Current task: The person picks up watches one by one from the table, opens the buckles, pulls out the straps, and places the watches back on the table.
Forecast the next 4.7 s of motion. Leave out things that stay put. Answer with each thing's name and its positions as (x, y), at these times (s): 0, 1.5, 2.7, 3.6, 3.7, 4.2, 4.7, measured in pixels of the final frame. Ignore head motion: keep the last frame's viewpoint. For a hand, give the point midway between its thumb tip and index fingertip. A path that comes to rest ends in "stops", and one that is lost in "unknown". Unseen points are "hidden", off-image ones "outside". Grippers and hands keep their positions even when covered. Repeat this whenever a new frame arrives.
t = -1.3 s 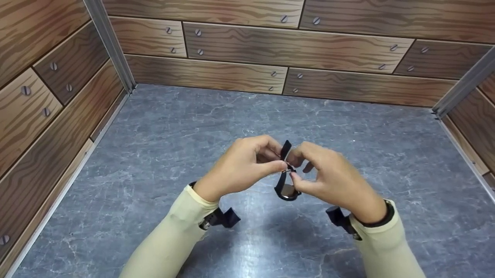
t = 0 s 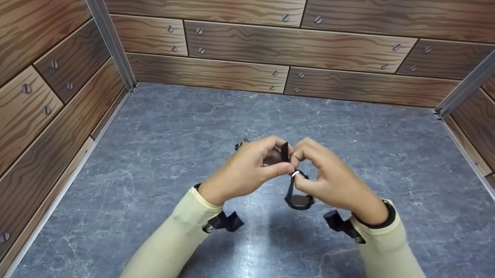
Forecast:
black-strap watch with round case: (299, 200) (290, 178) stops
right hand: (302, 176) (297, 168) (296, 163) stops

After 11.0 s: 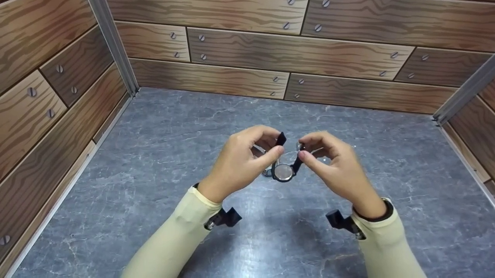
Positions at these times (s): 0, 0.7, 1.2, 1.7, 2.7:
black-strap watch with round case: (283, 172) (286, 171) (287, 170) (289, 170) (294, 170)
left hand: (289, 148) (288, 147) (289, 146) (290, 146) (294, 139)

